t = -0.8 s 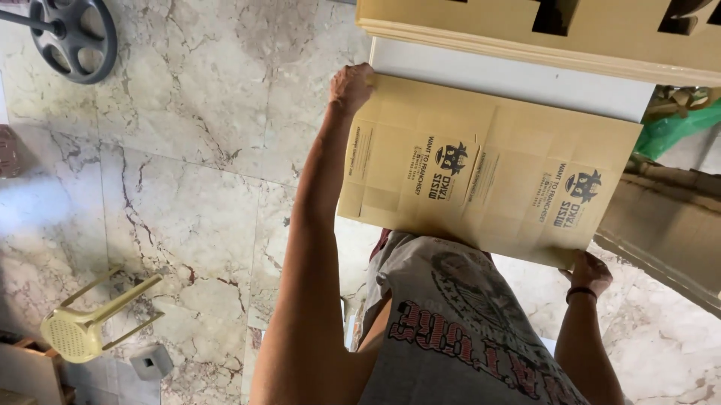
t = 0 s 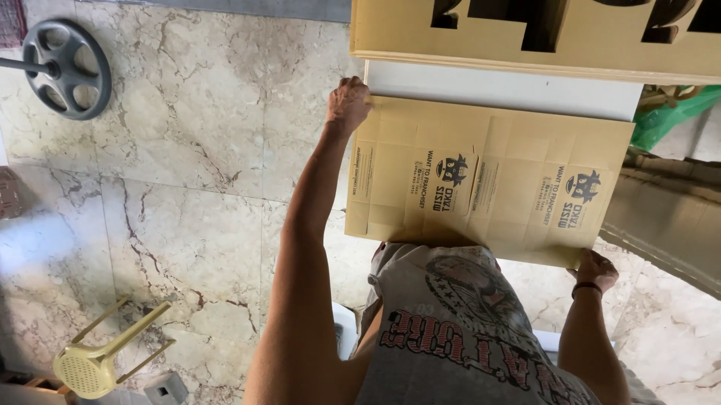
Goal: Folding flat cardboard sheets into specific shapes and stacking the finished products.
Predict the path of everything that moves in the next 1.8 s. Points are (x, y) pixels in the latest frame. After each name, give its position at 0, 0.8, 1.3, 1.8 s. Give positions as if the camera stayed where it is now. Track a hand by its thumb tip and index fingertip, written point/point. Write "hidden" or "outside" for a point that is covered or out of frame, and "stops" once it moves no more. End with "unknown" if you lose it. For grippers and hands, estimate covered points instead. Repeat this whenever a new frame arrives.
left hand: (367, 103)/(365, 97) (372, 115)/(369, 109) (369, 147)/(368, 148) (357, 193)/(353, 193)
right hand: (581, 249)/(592, 257) (580, 244)/(591, 250) (570, 254)/(580, 253) (579, 250)/(576, 256)

